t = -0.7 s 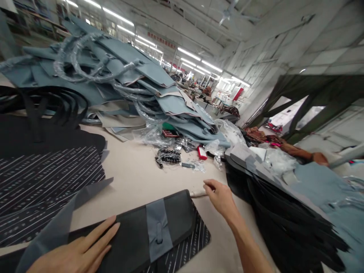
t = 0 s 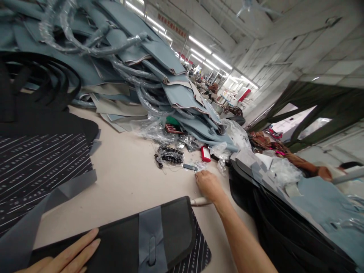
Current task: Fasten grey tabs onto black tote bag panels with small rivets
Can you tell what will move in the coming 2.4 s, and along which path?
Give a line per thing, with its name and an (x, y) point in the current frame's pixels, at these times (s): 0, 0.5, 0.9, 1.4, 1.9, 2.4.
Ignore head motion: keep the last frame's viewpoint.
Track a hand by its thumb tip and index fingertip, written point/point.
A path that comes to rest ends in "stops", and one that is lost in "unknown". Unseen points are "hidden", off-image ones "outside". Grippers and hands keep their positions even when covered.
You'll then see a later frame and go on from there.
white wrapped setting tool: (200, 202) (200, 202) (200, 202) (200, 202) (198, 210) (202, 202)
small silver washer: (197, 173) (149, 204) (91, 241) (87, 245) (92, 242) (95, 240)
right hand: (199, 176)/(197, 178) (150, 201)/(151, 206) (98, 244)/(99, 241) (94, 256)/(89, 247) (192, 207)/(192, 194) (205, 189)/(204, 187)

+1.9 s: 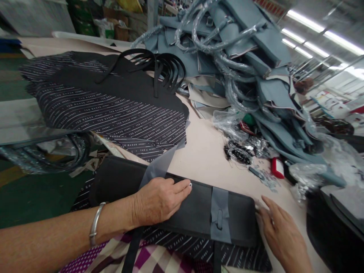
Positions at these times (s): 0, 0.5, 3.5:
black tote panel with striped lining: (173, 214) (174, 215) (166, 210)
white wrapped setting tool: (267, 216) (286, 212) (215, 179)
left hand: (181, 198)/(191, 190) (182, 198)/(190, 189) (179, 198)/(179, 196)
right hand: (261, 209)/(259, 198) (297, 202)/(290, 199) (203, 160)/(206, 185)

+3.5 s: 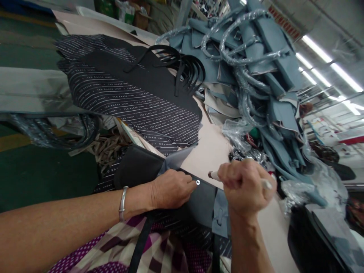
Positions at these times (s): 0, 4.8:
black tote panel with striped lining: (136, 99) (152, 113)
left hand: (189, 192)/(188, 190) (158, 95)/(158, 88)

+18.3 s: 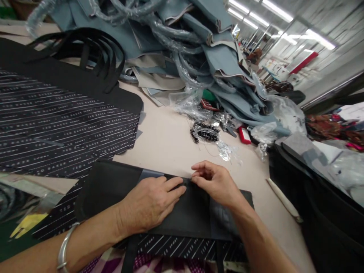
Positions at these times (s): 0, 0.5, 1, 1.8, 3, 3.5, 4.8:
black tote panel with striped lining: (159, 212) (161, 212) (159, 207) (163, 214) (160, 216) (153, 216) (162, 215)
white wrapped setting tool: (283, 199) (283, 199) (275, 192) (229, 181) (217, 187) (214, 187) (204, 177)
small silver washer: (192, 175) (187, 182) (188, 182) (188, 184) (187, 183) (187, 184) (185, 185)
left hand: (173, 198)/(185, 190) (175, 198)/(186, 190) (172, 196)/(187, 189) (175, 199)/(187, 190) (176, 198)/(185, 192) (175, 200)/(183, 192) (175, 199)/(175, 193)
right hand: (194, 177)/(193, 170) (191, 182)/(187, 179) (255, 171)/(255, 166) (262, 164)/(252, 175) (232, 167)/(220, 184) (211, 168)/(202, 185) (201, 152)/(199, 167)

